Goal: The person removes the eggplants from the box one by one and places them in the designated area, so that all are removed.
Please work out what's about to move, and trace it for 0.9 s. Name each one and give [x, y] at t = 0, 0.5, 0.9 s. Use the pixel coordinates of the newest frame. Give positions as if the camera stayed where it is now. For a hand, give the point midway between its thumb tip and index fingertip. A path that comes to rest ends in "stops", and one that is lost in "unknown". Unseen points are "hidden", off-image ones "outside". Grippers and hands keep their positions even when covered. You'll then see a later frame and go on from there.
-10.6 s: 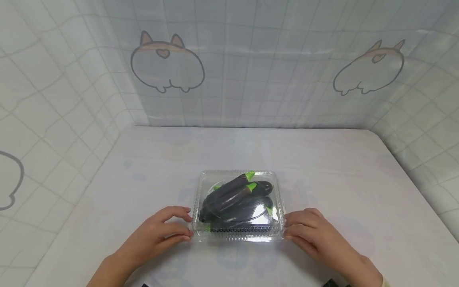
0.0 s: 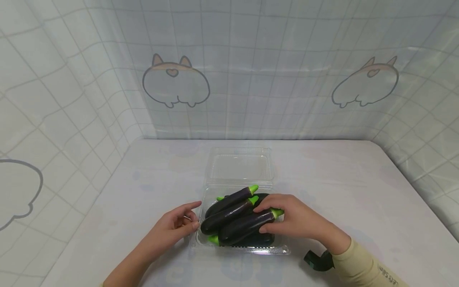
dark purple eggplant with green stem: [248, 226] [253, 220] [260, 209]
right hand: [252, 225] [257, 213] [262, 197]

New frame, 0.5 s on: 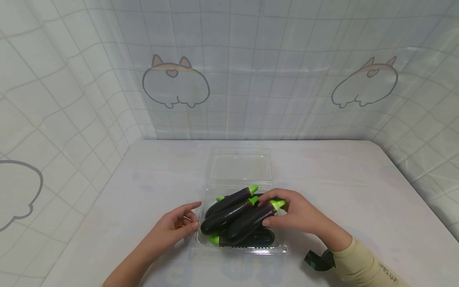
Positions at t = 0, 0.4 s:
dark purple eggplant with green stem: [252, 220] [260, 209]
right hand: [257, 214] [262, 197]

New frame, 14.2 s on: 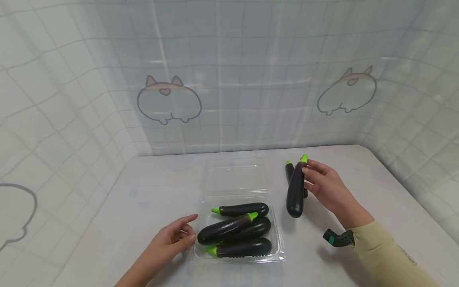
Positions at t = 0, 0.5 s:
dark purple eggplant with green stem: [296, 188] [313, 183]
right hand: [297, 166] [315, 161]

